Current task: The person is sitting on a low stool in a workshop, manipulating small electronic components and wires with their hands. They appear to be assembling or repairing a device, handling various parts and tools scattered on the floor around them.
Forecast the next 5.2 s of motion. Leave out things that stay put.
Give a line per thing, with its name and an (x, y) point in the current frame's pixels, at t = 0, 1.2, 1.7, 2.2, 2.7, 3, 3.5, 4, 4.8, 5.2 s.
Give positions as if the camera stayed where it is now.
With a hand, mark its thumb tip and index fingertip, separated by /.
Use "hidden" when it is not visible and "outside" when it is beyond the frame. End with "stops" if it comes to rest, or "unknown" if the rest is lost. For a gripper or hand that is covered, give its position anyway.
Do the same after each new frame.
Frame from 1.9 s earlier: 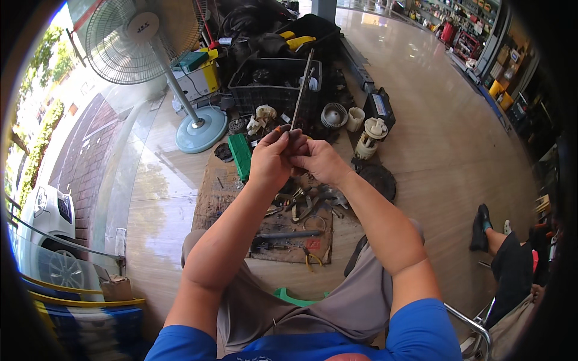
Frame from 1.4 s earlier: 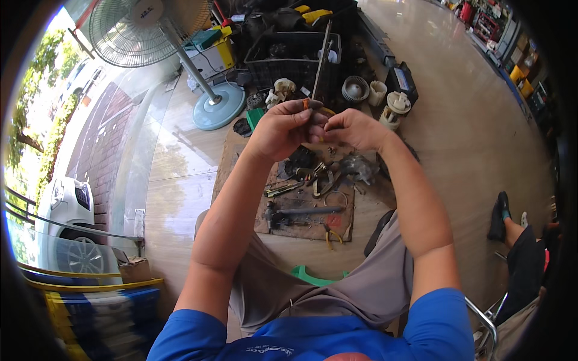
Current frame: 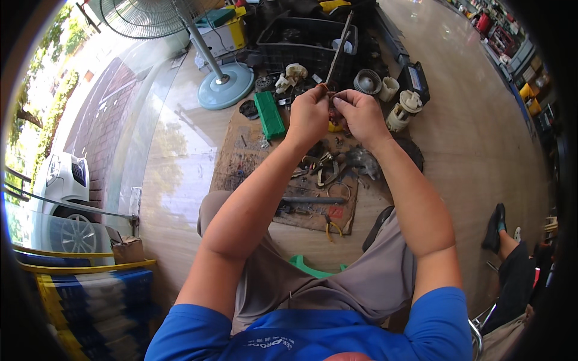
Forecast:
small bundle of copper wire: (328, 93) (340, 100) (331, 102) (347, 129) (340, 107) (329, 103) (322, 111) (322, 109) (319, 110) (338, 118)
left hand: (328, 96)/(334, 91) (337, 86)/(345, 83) (312, 68)/(320, 66) (341, 131)/(349, 131) (337, 118)/(340, 115) (327, 95)/(333, 94) (307, 82)/(311, 81) (304, 81)/(309, 79) (300, 77)/(309, 74) (333, 115)/(339, 119)
right hand: (336, 98)/(331, 102) (335, 111)/(331, 109) (336, 107)/(331, 114) (343, 126)/(346, 128) (345, 111)/(346, 113) (331, 113)/(324, 116) (325, 117)/(324, 121) (325, 119)/(323, 124) (326, 119)/(322, 122) (336, 130)/(335, 131)

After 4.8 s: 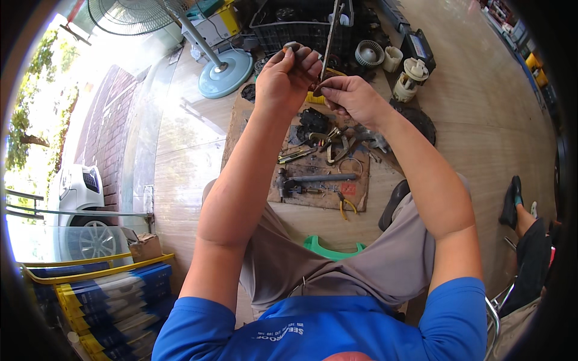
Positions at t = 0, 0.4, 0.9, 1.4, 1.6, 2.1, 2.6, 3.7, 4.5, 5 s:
small bundle of copper wire: (312, 83) (334, 89) (331, 91) (330, 83) (330, 80) (331, 71) (333, 68) (338, 77) stops
left hand: (288, 51)/(297, 47) (327, 85)/(335, 90) (331, 106)/(336, 104) (334, 94)/(334, 87) (337, 93)/(336, 84) (337, 82)/(332, 78) (334, 79)/(331, 74) (339, 90)/(336, 94) (342, 88)/(345, 97) (346, 88)/(348, 101)
right hand: (321, 91)/(318, 95) (334, 102)/(334, 103) (335, 90)/(338, 92) (337, 86)/(335, 80) (340, 84)/(335, 74) (334, 74)/(331, 71) (339, 68)/(335, 66) (349, 68)/(346, 75) (344, 71)/(335, 77) (338, 73)/(332, 75)

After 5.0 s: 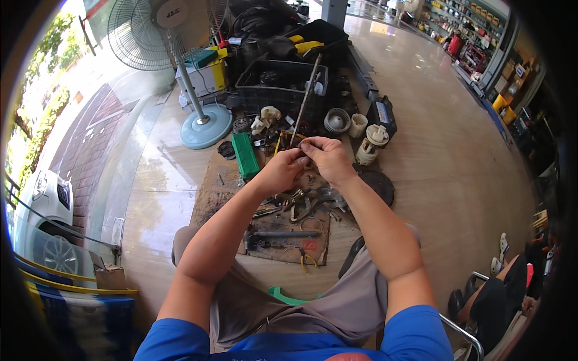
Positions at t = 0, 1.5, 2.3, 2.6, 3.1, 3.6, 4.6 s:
small bundle of copper wire: (303, 148) (309, 141) (304, 139) (301, 143) (297, 139) (307, 140) (304, 171)
left hand: (308, 156)/(309, 166) (307, 145)/(313, 152) (300, 145)/(299, 144) (295, 149)/(290, 151) (292, 153)/(290, 149) (299, 152)/(299, 148) (294, 190)/(293, 188)
right hand: (303, 143)/(298, 144) (312, 134)/(306, 137) (307, 142)/(304, 140) (306, 145)/(305, 148) (308, 139)/(308, 139) (317, 144)/(313, 143) (305, 173)/(308, 173)

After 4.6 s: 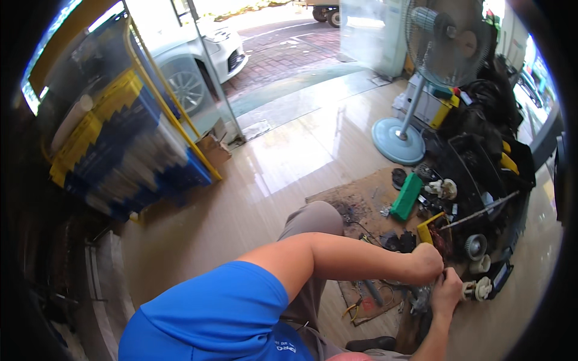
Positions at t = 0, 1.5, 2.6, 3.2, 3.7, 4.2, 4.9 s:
small bundle of copper wire: (443, 272) (468, 265) (478, 270) (479, 264) (479, 266) (480, 264) (480, 269)
left hand: (425, 275)/(425, 273) (459, 268)/(457, 263) (475, 267)/(467, 279) stops
right hand: (443, 274)/(444, 276) (473, 269)/(472, 262) (478, 273)/(477, 267) (477, 267)/(477, 262) (477, 269)/(477, 263) (478, 269)/(478, 262) (480, 273)/(477, 267)

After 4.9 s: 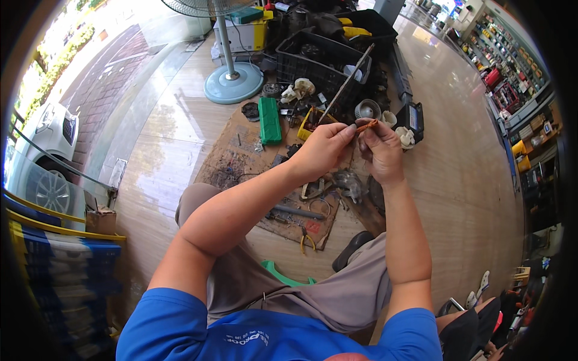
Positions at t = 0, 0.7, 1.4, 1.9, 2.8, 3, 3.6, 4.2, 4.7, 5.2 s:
small bundle of copper wire: (365, 126) (368, 126) (369, 128) (371, 124) (350, 136) (348, 134) (347, 142) (349, 138) (350, 142) (345, 141)
left hand: (352, 128)/(354, 143) (357, 134)/(355, 149) (357, 136)/(362, 149) (359, 134)/(357, 148) (353, 143)/(339, 136) (352, 141)/(338, 139) (353, 128)/(353, 133) (352, 132)/(341, 135) (355, 127)/(356, 136) (352, 129)/(345, 131)
right hand: (368, 130)/(359, 126) (366, 128)/(360, 127) (367, 129)/(360, 126) (368, 129)/(361, 122) (348, 146)/(344, 145) (344, 149)/(340, 148) (351, 145)/(343, 144) (344, 142)/(340, 142) (351, 147)/(343, 146) (342, 140)/(337, 143)

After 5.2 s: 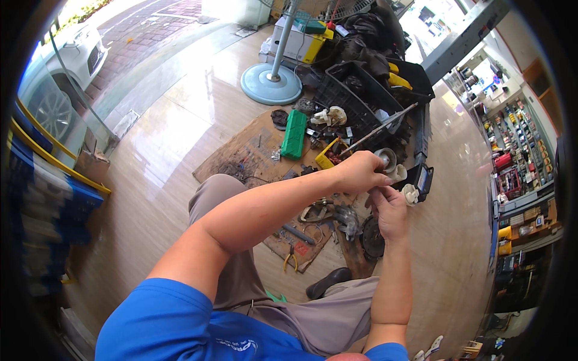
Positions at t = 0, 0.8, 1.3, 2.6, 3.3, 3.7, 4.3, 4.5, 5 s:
small bundle of copper wire: (377, 188) (365, 183) (371, 181) (372, 184) (364, 180) (366, 179) (368, 172) (364, 176) (357, 180)
left hand: (389, 180)/(379, 179) (380, 174)/(375, 174) (382, 165)/(378, 174) (379, 176)/(377, 181) (373, 178)/(366, 177) (375, 175)/(369, 178) (374, 167)/(372, 173) (372, 172)/(364, 173) (366, 177)/(357, 174)
right hand: (375, 187)/(369, 187) (363, 189)/(357, 187) (366, 187)/(361, 187) (370, 189)/(365, 192) (358, 189)/(356, 185) (361, 185)/(356, 185) (360, 183)/(354, 185) (359, 184)/(357, 182) (351, 190)/(352, 186)

